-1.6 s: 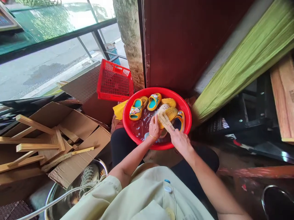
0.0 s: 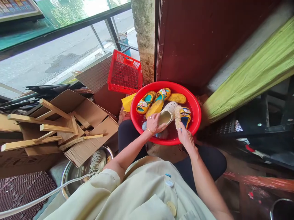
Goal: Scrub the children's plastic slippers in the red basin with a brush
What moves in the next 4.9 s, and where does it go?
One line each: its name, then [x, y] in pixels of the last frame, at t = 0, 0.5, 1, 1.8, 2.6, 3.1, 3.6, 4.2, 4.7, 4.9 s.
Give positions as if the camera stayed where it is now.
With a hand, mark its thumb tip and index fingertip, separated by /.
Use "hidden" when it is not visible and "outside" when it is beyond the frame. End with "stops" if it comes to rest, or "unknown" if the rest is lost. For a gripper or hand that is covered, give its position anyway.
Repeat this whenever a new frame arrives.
scrub brush with blue handle: [180, 124] [178, 121] [174, 127] [174, 112] [171, 115] [166, 113] [172, 114] [167, 117] [168, 115] [173, 109]
white perforated clog: [166, 115] [169, 115] [167, 115] [163, 116] [160, 115] [162, 115] [161, 114] [160, 113] [163, 109] [164, 110]
left hand: [164, 123]/[159, 113] [166, 129]/[160, 114] [165, 128]/[158, 114] [161, 117]/[161, 116] [153, 115]/[160, 117] [151, 114]/[154, 116] unknown
right hand: [178, 130]/[179, 122] [178, 126]/[177, 118] [175, 132]/[173, 123] [174, 120]/[175, 112] [172, 123]/[170, 117] [168, 123]/[166, 115] [171, 123]/[171, 115] [168, 126]/[168, 118] [169, 123]/[168, 114] [173, 115]/[172, 108]

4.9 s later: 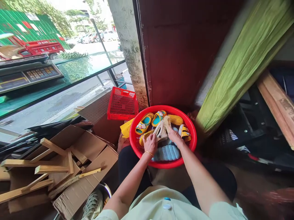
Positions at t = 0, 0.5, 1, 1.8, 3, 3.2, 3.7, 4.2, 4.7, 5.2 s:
scrub brush with blue handle: [169, 128] [169, 132] [166, 161] [163, 149] [175, 157] [181, 154] [181, 155] [182, 149] [175, 148] [174, 143]
white perforated clog: [161, 130] [158, 130] [154, 130] [152, 130] [152, 132] stops
light blue child's slipper: [166, 153] [166, 153] [166, 153] [166, 153] [166, 153] [162, 150] [169, 151] [165, 140] [163, 137] [163, 136]
left hand: [159, 144]/[158, 135] [158, 145]/[157, 136] [155, 139]/[152, 136] [155, 138]/[152, 135] [149, 137]/[148, 135] [161, 149]/[162, 143] [168, 161]/[167, 146] [164, 150]/[163, 134] [164, 146]/[159, 131] [164, 146]/[158, 131]
right hand: [170, 134]/[168, 128] [170, 139]/[169, 132] [165, 163]/[163, 154] [160, 147]/[160, 143] [174, 161]/[171, 152] [177, 156]/[178, 148] [178, 153]/[178, 147] [179, 150]/[181, 142] [176, 154]/[172, 143] [173, 149]/[170, 140]

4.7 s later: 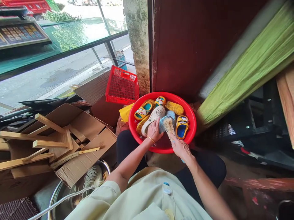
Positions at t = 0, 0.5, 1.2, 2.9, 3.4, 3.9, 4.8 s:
scrub brush with blue handle: [173, 136] [173, 131] [170, 129] [171, 135] [173, 138] [179, 139] [185, 139]
light blue child's slipper: [165, 124] [165, 123] [168, 119] [167, 120] [169, 118] [171, 117] [152, 111]
light blue child's slipper: [171, 115] [171, 115] [171, 115] [171, 115] [171, 115] [171, 115] [177, 118]
left hand: [163, 133]/[160, 118] [162, 133]/[158, 119] [164, 132]/[163, 120] [164, 121]/[166, 123] unknown
right hand: [173, 141]/[171, 131] [171, 137]/[169, 128] [170, 134]/[169, 126] [167, 132]/[165, 130] [170, 137]/[167, 134] [175, 139]/[172, 132] [184, 139]/[182, 133]

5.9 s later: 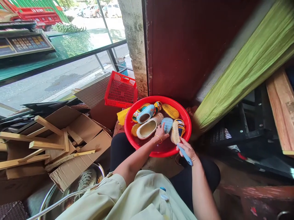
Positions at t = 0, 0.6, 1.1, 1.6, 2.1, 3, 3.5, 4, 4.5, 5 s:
scrub brush with blue handle: [180, 142] [180, 142] [180, 143] [180, 143] [181, 145] [170, 133] [165, 143] [168, 142] [168, 144] [172, 150]
light blue child's slipper: [167, 125] [164, 126] [161, 126] [161, 126] [163, 125] [150, 115] [149, 116] [157, 124] [159, 128] [155, 126]
left hand: [168, 135]/[164, 123] [164, 131]/[160, 122] [162, 133]/[162, 126] [162, 139]/[164, 130] [163, 142]/[167, 130] [159, 123]/[157, 115] [150, 118]/[156, 120] [157, 125]/[160, 123] [160, 129]/[161, 128] [156, 126]/[159, 125]
right hand: [179, 144]/[177, 137] [179, 142]/[178, 136] [179, 143]/[178, 137] [179, 143]/[177, 137] [179, 144]/[177, 137] [169, 137]/[170, 129] [163, 145]/[159, 136] [163, 137]/[161, 136] [164, 139]/[162, 136] [172, 153]/[168, 146]

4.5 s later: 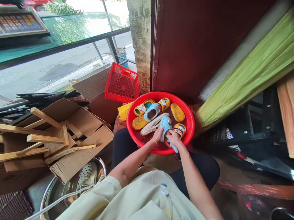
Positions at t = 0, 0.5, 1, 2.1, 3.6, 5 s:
scrub brush with blue handle: [171, 142] [176, 148] [164, 126] [166, 126] [176, 130] [169, 136]
light blue child's slipper: [166, 126] [163, 124] [155, 124] [151, 123] [167, 129] [159, 141]
left hand: [164, 126]/[165, 125] [159, 123]/[162, 122] [159, 126]/[159, 118] [150, 124]/[155, 123] [166, 131]/[167, 127] [146, 125]/[144, 117]
right hand: [167, 137]/[165, 134] [176, 151]/[172, 144] [167, 135]/[165, 126] [164, 130]/[163, 123] [176, 137]/[175, 129] [168, 142]/[167, 133]

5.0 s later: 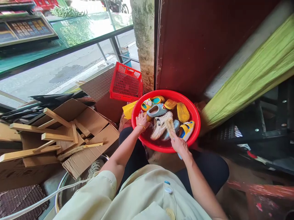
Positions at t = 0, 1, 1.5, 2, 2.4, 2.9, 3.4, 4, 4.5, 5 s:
scrub brush with blue handle: [173, 134] [175, 134] [173, 125] [165, 129] [172, 128] [179, 130] [171, 133] [169, 131] [170, 128] [176, 132]
plain yellow slipper with small emblem: [147, 118] [159, 115] [164, 116] [157, 118] [160, 121] [159, 124] [163, 119] [160, 118] [165, 117] [160, 109]
left hand: [150, 124]/[148, 115] [156, 123]/[155, 114] [161, 115]/[163, 114] [155, 116]/[159, 116] [155, 119]/[163, 119] [154, 118]/[160, 122] [155, 109]/[159, 111] [155, 111]/[160, 112] [163, 112]/[166, 111] [158, 105]/[157, 103]
right hand: [173, 140]/[172, 131] [174, 139]/[174, 131] [172, 138]/[171, 128] [166, 138]/[164, 128] [171, 134]/[170, 126] [185, 141]/[179, 133] [171, 136]/[168, 128] [173, 138]/[166, 129] [169, 129]/[167, 123] [183, 142]/[177, 133]

